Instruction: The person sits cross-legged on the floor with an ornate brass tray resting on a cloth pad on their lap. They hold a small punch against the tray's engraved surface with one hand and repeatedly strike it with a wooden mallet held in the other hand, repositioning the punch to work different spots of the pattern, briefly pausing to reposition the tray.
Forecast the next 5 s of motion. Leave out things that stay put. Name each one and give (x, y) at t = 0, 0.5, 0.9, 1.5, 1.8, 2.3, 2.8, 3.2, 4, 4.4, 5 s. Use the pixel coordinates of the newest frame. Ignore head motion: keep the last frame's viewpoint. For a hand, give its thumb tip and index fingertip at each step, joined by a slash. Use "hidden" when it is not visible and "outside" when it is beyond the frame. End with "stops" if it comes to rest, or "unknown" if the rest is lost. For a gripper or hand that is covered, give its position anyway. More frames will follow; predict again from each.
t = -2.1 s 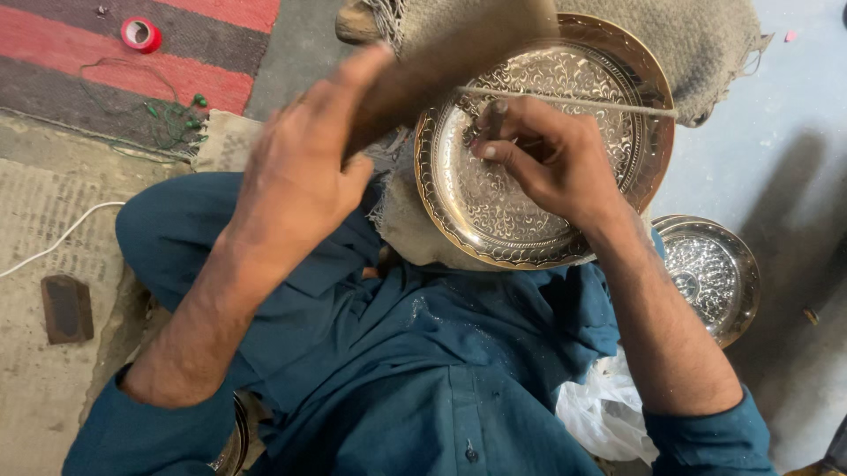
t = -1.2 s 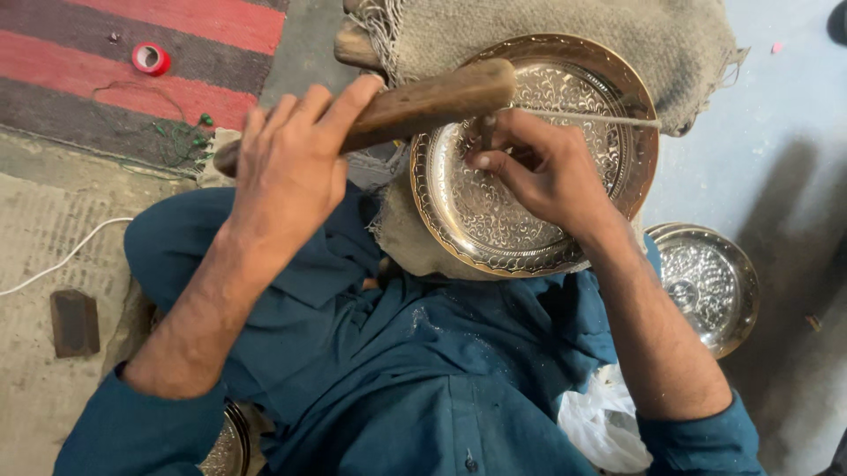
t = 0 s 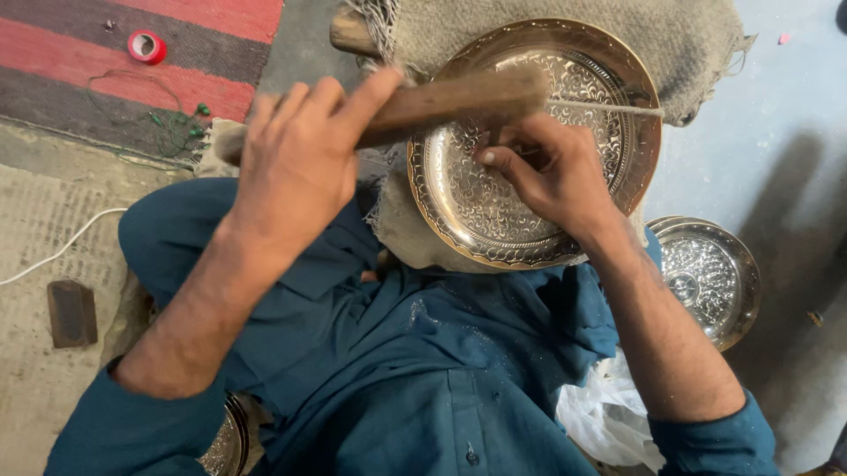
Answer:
left hand: (341, 136)/(394, 63) (336, 162)/(335, 75) (366, 171)/(383, 79) (360, 118)/(426, 26) (352, 99)/(420, 34) (366, 128)/(413, 37) (350, 109)/(409, 51) (363, 110)/(398, 30) (367, 136)/(415, 52) (386, 136)/(408, 39) (354, 132)/(401, 63)
right hand: (486, 156)/(491, 145) (509, 143)/(515, 126) (503, 151)/(513, 129) (502, 147)/(515, 125) (503, 147)/(515, 123) (499, 147)/(512, 127) (501, 148)/(508, 125) (500, 152)/(502, 128) (499, 152)/(501, 128) stops

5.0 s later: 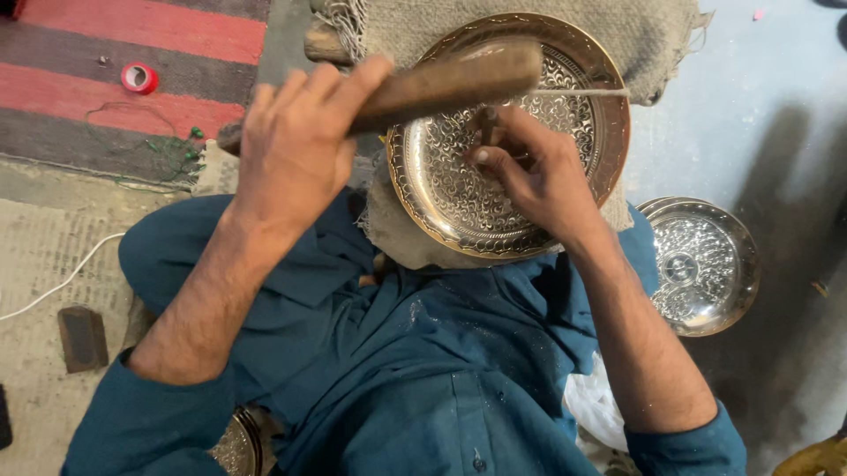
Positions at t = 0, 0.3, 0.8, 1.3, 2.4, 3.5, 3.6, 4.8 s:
left hand: (339, 139)/(378, 69) (352, 132)/(370, 50) (361, 153)/(376, 65) (362, 154)/(384, 67) (355, 189)/(355, 115) (358, 167)/(376, 81) (352, 169)/(382, 91) (360, 171)/(385, 93)
right hand: (481, 153)/(476, 127) (480, 150)/(474, 127) (479, 149)/(483, 143) (475, 156)/(467, 130) (483, 159)/(488, 136) (480, 161)/(485, 136) (477, 160)/(491, 146) (483, 162)/(487, 157)

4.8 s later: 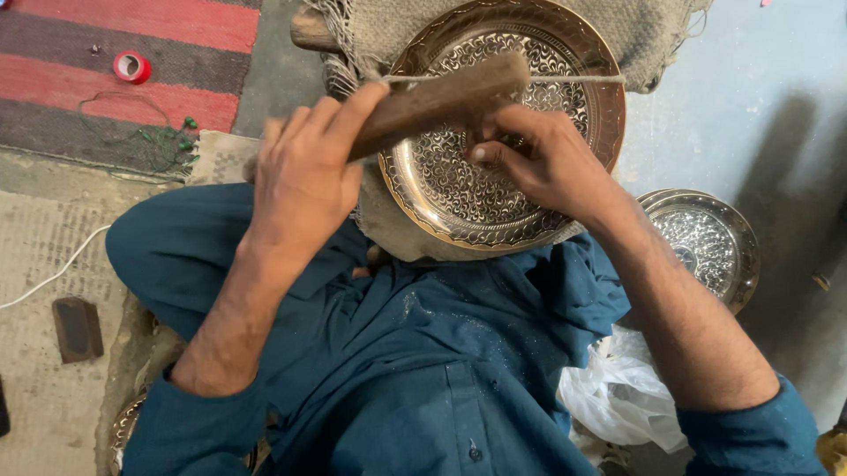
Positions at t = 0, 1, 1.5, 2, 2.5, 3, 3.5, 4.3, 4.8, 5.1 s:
left hand: (354, 162)/(377, 82) (350, 154)/(371, 72) (352, 162)/(362, 83) (360, 158)/(344, 77) (359, 160)/(351, 87) (314, 211)/(297, 150) (332, 340)/(333, 314) (388, 163)/(380, 140) (358, 372)/(351, 329) (336, 365)/(328, 348)
right hand: (478, 154)/(482, 148) (477, 155)/(469, 139) (482, 157)/(467, 135) (479, 158)/(474, 138) (478, 160)/(462, 135) (539, 113)/(541, 100) (639, 82)/(634, 74) (646, 82)/(645, 84) (638, 175)/(640, 158) (511, 134)/(509, 101)

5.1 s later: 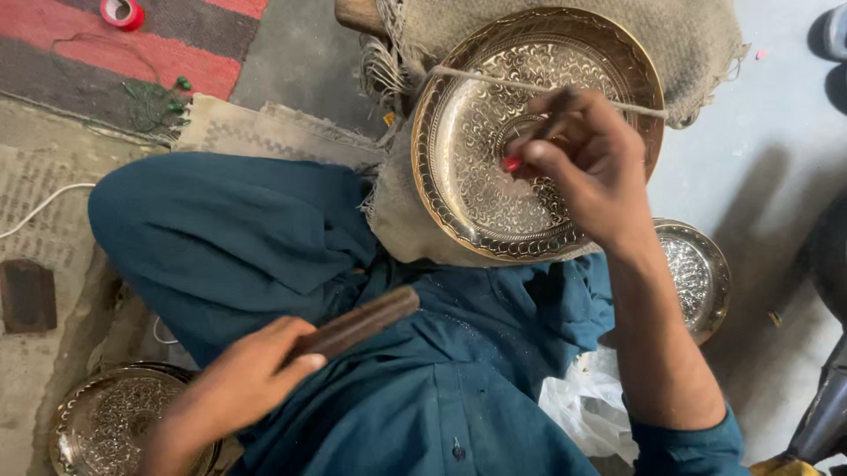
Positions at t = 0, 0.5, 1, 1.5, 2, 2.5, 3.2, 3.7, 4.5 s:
left hand: (315, 359)/(308, 340) (344, 262)/(327, 215) (346, 181)/(348, 103) (339, 144)/(388, 50) (336, 143)/(379, 51) (344, 143)/(381, 56) (342, 128)/(381, 56) (342, 133)/(384, 53) (339, 161)/(329, 74)
right hand: (532, 147)/(534, 112) (487, 160)/(487, 139) (479, 156)/(481, 134) (473, 156)/(482, 134) (475, 155)/(478, 129) (480, 157)/(480, 137) (478, 156)/(482, 146) (477, 159)/(480, 146) (480, 153)/(483, 140)

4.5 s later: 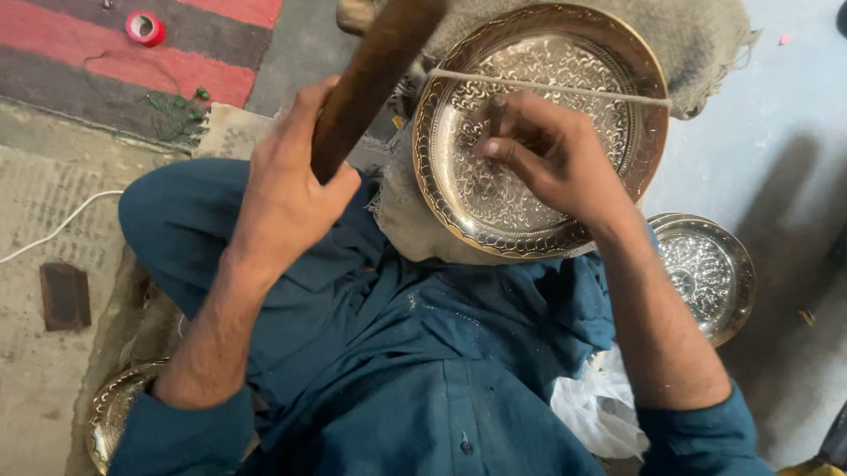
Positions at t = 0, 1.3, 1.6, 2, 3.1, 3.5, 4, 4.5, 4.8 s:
left hand: (348, 164)/(336, 80) (361, 155)/(391, 66) (360, 143)/(395, 59) (363, 142)/(398, 68) (370, 142)/(386, 55) (356, 156)/(396, 74) (370, 156)/(342, 65) (344, 226)/(324, 190) (369, 232)/(354, 180)
right hand: (486, 153)/(489, 139) (485, 157)/(497, 146) (487, 154)/(492, 142) (485, 155)/(488, 143) (486, 154)/(486, 139) (483, 154)/(482, 143) (482, 161)/(476, 135) (553, 127)/(563, 108) (511, 155)/(519, 129)

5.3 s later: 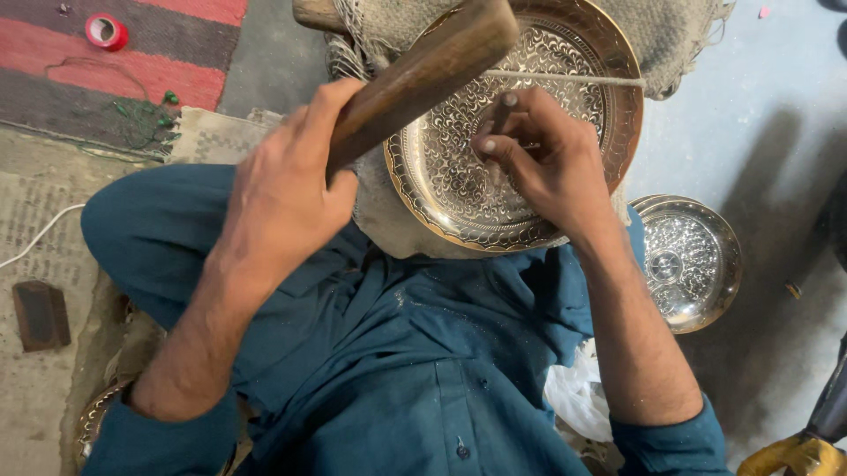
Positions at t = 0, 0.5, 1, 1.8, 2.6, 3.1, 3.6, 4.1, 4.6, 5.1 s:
left hand: (343, 165)/(352, 84) (338, 134)/(378, 42) (332, 136)/(374, 46) (344, 144)/(364, 55) (334, 148)/(368, 61) (344, 150)/(362, 60) (332, 124)/(288, 15) (331, 124)/(343, 21) (339, 206)/(322, 146) (367, 213)/(347, 142)
right hand: (484, 138)/(492, 115) (483, 141)/(490, 115) (484, 138)/(490, 108) (482, 139)/(485, 114) (478, 143)/(488, 129) (484, 149)/(480, 121) (482, 140)/(487, 108) (483, 134)/(486, 110) (513, 139)/(512, 121) (480, 160)/(478, 141)

